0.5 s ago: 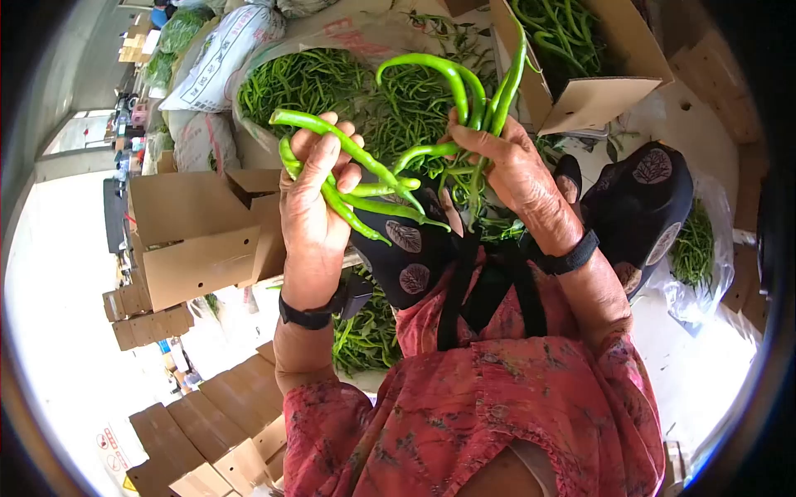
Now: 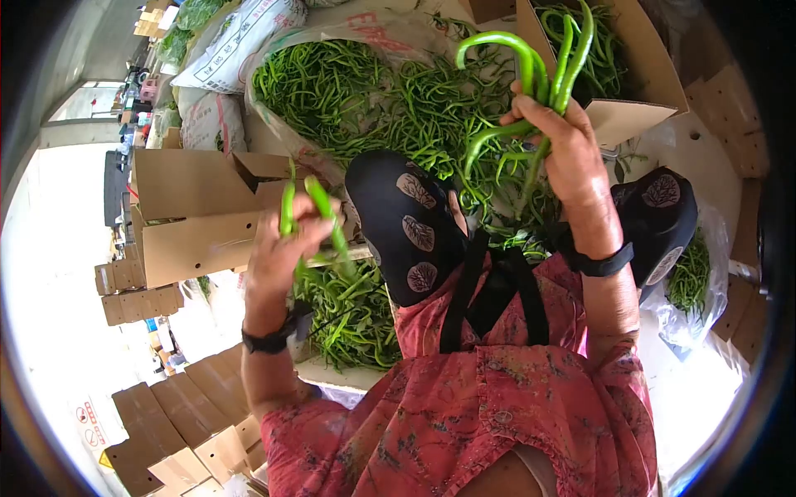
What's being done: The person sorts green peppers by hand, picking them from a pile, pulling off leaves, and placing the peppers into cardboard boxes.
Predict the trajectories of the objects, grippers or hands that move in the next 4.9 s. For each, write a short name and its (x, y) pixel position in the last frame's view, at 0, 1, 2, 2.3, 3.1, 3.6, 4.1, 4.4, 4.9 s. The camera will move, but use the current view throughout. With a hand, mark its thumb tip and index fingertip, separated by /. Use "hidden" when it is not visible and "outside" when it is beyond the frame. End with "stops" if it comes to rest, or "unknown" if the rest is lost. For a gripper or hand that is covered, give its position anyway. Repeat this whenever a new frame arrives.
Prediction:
bunch of long curved green peppers: (537, 87) (459, 196) (617, 26) hidden hidden hidden hidden hidden hidden
large bunch of green peppers: hidden hidden hidden hidden (412, 146) (343, 155) (358, 185) (365, 167) (376, 138)
left hand: (328, 226)/(330, 211) (404, 121)/(436, 129) (401, 67)/(422, 62) (366, 137)/(370, 131) (407, 152)/(402, 149) (338, 167)/(345, 165) (353, 195)/(356, 189) (407, 171)/(411, 153) (382, 144)/(383, 143)
right hand: (527, 100)/(515, 87) (455, 208)/(430, 184) (632, 1)/outside (546, 114)/(536, 110) (499, 138)/(497, 124) (469, 127)/(477, 128) (476, 163)/(490, 157) (466, 182)/(475, 163) (461, 164)/(464, 157)

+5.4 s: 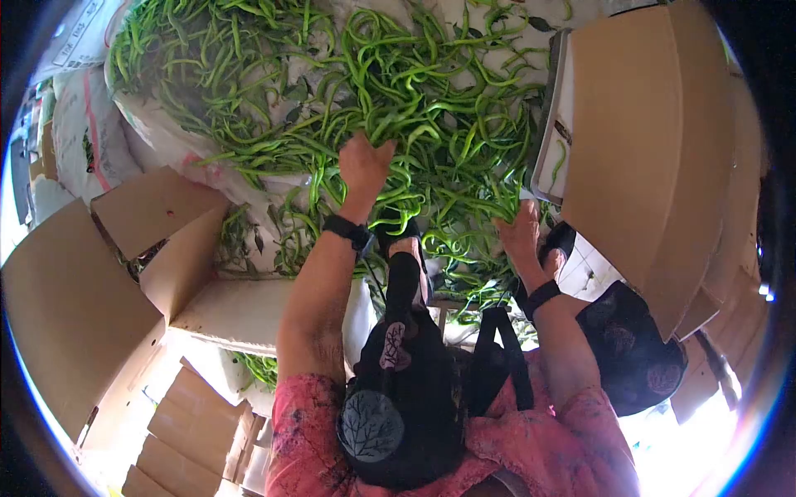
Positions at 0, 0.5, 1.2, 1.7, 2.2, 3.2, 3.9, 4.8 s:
large bunch of green peppers: (373, 134) (355, 74) (466, 107) (487, 87) (489, 115) outside outside outside
bunch of slender green peppers: (510, 205) (437, 241) (473, 208) (460, 205) (447, 201) (669, 346) (640, 411) (616, 419)
left hand: (389, 145)/(366, 146) (369, 83)/(346, 82) (449, 110)/(448, 86) (471, 96)/(470, 86) (467, 116)/(478, 101) outside/(662, 427) outside outside
right hand: (498, 219)/(515, 206) (459, 242)/(458, 220) (472, 217)/(473, 201) (480, 181)/(476, 157) (451, 217)/(456, 196) (657, 383)/(641, 325) (623, 434)/(617, 408) (607, 436)/(589, 423)

